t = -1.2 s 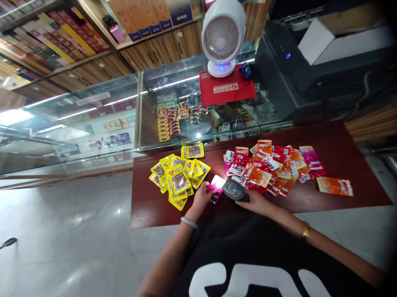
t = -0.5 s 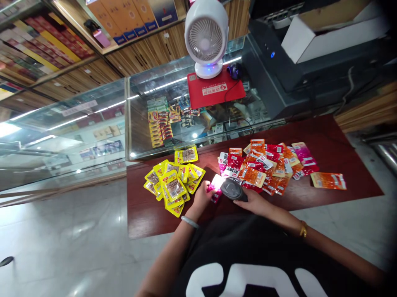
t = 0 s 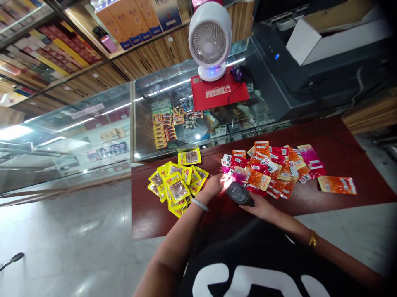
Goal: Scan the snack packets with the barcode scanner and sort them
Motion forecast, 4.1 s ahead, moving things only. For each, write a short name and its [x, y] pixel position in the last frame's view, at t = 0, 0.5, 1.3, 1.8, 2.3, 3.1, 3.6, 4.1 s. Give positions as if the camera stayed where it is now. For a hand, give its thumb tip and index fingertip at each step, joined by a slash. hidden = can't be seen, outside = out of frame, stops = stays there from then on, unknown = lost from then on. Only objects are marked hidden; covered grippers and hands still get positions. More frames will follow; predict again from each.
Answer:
dark gray barcode scanner: [239, 194] [238, 195] [242, 185] [241, 189] [240, 188] [224, 196] [207, 208] [209, 203]
pink snack packet: [226, 181] [226, 191] [226, 191] [226, 191] [226, 191] hidden hidden hidden
yellow snack packet: [190, 157] [193, 156] [217, 166] [222, 175] [226, 176] [232, 177] stops
left hand: [226, 181]/[227, 178] [192, 163]/[184, 156] [210, 171]/[206, 170] [215, 179]/[211, 179] unknown
right hand: [240, 206]/[236, 193] [238, 207]/[237, 196] [240, 199]/[239, 188] [239, 201]/[239, 189] [239, 200]/[239, 190] [224, 208]/[224, 195] [206, 221]/[205, 206] [209, 216]/[207, 202]

